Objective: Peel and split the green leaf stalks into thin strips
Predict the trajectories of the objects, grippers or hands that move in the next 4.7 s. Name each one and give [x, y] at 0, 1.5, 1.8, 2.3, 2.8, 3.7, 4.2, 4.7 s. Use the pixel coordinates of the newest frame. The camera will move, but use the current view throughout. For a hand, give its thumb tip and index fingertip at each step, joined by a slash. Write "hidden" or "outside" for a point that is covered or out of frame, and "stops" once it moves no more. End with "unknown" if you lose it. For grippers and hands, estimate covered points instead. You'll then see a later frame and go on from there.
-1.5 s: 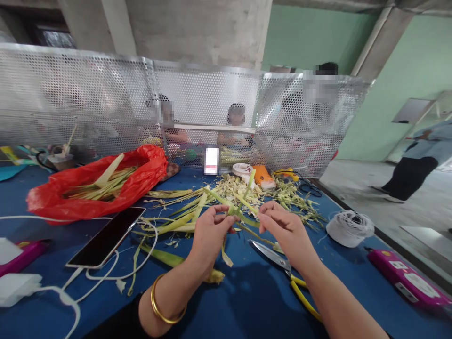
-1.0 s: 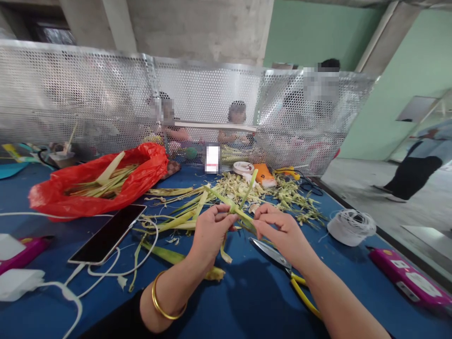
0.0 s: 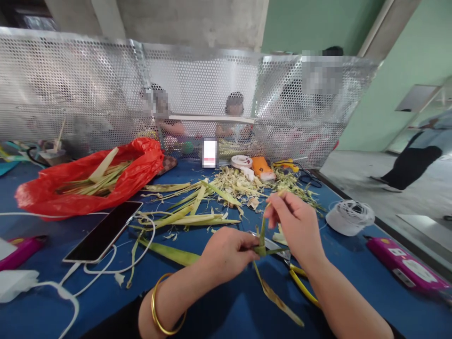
green leaf stalk with split strips: [260, 250] [245, 230] [249, 231] [247, 219] [236, 210] [244, 212] stops
left hand: [256, 256]/[256, 262] [254, 221]/[255, 227] [257, 225]/[258, 232] [251, 218]/[253, 224] [244, 210]/[246, 211] [245, 212]/[245, 218] [242, 210]/[238, 216] [239, 206]/[247, 218]
right hand: [271, 196]/[269, 211] [255, 202]/[262, 220] [251, 207]/[253, 218] [258, 198]/[257, 205] [229, 229]/[231, 234] [251, 210]/[250, 212] [257, 206]/[258, 212] [257, 202]/[257, 217]

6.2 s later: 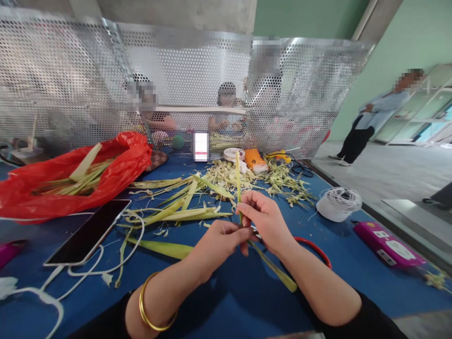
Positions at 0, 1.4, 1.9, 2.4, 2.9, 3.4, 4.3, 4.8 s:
green leaf stalk with split strips: [244, 224] [241, 220] [239, 218] [227, 201] [227, 204] [226, 197] [235, 224] [240, 228]
left hand: [256, 228]/[250, 255] [246, 218]/[248, 227] [246, 216]/[248, 224] [229, 201]/[235, 204] [230, 204]/[231, 200] [226, 197]/[228, 198] [248, 230]/[242, 248] [250, 237]/[242, 254]
right hand: [238, 204]/[243, 210] [244, 198]/[251, 209] [243, 196]/[245, 207] [243, 205]/[246, 219] [229, 220]/[233, 236] [242, 204]/[242, 201] [234, 216]/[236, 220] [235, 214]/[237, 220]

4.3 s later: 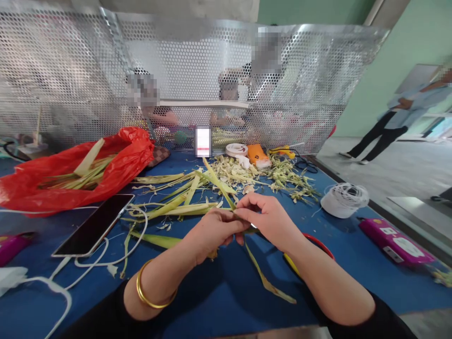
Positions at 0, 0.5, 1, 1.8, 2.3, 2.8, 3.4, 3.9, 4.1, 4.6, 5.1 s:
green leaf stalk with split strips: [237, 218] [242, 222] [231, 203] [228, 203] [227, 202] [230, 202] [234, 202] [234, 200] [236, 209] [236, 210] [217, 194]
left hand: [251, 225]/[245, 243] [252, 231]/[244, 248] [230, 193]/[235, 206] [232, 196]/[230, 203] [231, 197]/[232, 202] [231, 201]/[231, 200] [234, 205]/[233, 202] [239, 203]/[238, 202] [242, 210]/[240, 210] [240, 207]/[241, 210] [219, 190]/[223, 192]
right hand: [237, 210]/[238, 215] [237, 209]/[240, 215] [260, 184]/[258, 200] [236, 209]/[243, 218] [230, 216]/[238, 225] [235, 203]/[229, 204] [235, 201]/[226, 206] [242, 195]/[234, 200] [235, 202]/[238, 211] [240, 198]/[237, 203] [263, 201]/[261, 198]

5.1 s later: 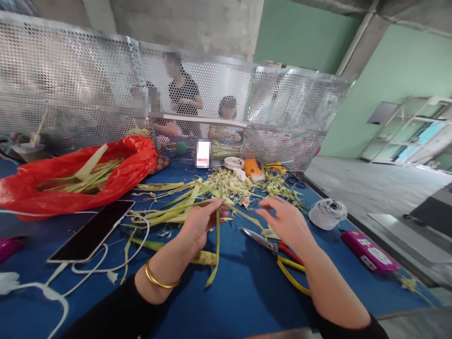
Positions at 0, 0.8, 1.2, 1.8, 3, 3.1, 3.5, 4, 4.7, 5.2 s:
green leaf stalk with split strips: [220, 203] [217, 200] [218, 203] [236, 219] [236, 226] [236, 226] [233, 221] [234, 203] [231, 212] [238, 216]
left hand: [222, 200]/[225, 201] [220, 198]/[223, 200] [224, 198]/[223, 198] [239, 214]/[242, 219] [244, 238]/[247, 243] [244, 241]/[247, 245] [241, 227]/[241, 235] [236, 207]/[236, 200] [236, 222]/[239, 217] [247, 221]/[236, 235]
right hand: [260, 211]/[259, 209] [293, 259]/[283, 252] [230, 209]/[232, 219] [236, 206]/[238, 214] [235, 214]/[236, 219] [235, 214]/[238, 220] [236, 209]/[233, 212] [233, 207]/[231, 213] [240, 208]/[236, 210] [237, 205]/[240, 219]

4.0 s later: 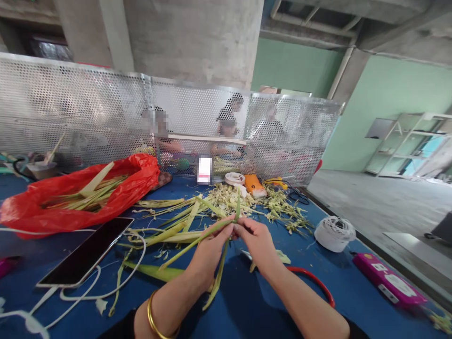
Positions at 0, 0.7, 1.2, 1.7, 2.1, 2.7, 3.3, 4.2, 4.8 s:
green leaf stalk with split strips: [234, 221] [231, 231] [238, 236] [235, 242] [226, 239] [212, 230] [227, 233] [222, 234] [234, 238]
left hand: [236, 226]/[236, 218] [236, 243]/[239, 237] [247, 242]/[236, 258] [245, 246]/[237, 267] [231, 228]/[230, 245] [214, 216]/[223, 219] [229, 222]/[236, 227] [226, 218]/[229, 229] [238, 233]/[241, 240]
right hand: [232, 226]/[231, 233] [241, 227]/[236, 229] [237, 224]/[240, 240] [237, 233]/[234, 239] [236, 243]/[230, 244] [223, 258]/[213, 252] [241, 226]/[239, 232] [236, 234]/[229, 235] [240, 226]/[242, 234]

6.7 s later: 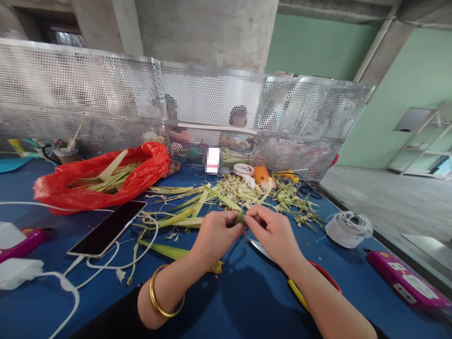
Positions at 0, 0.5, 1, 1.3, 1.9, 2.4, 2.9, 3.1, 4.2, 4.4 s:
green leaf stalk with split strips: [240, 218] [237, 222] [253, 239] [260, 258] [258, 247] [254, 239] [246, 225] [245, 224] [230, 223] [226, 225]
left hand: [242, 226]/[242, 235] [243, 232]/[244, 242] [246, 246]/[252, 252] [254, 266]/[252, 274] [258, 262]/[253, 272] [253, 249]/[252, 264] [256, 227]/[258, 238] [257, 226]/[257, 240] [238, 203]/[241, 209] [233, 199]/[234, 205]
right hand: [247, 219]/[249, 228] [244, 220]/[239, 220] [252, 212]/[254, 222] [258, 203]/[261, 214] [261, 205]/[259, 208] [247, 224]/[251, 235] [269, 195]/[268, 198] [249, 208]/[252, 224] [230, 232]/[229, 246] [226, 239]/[225, 260]

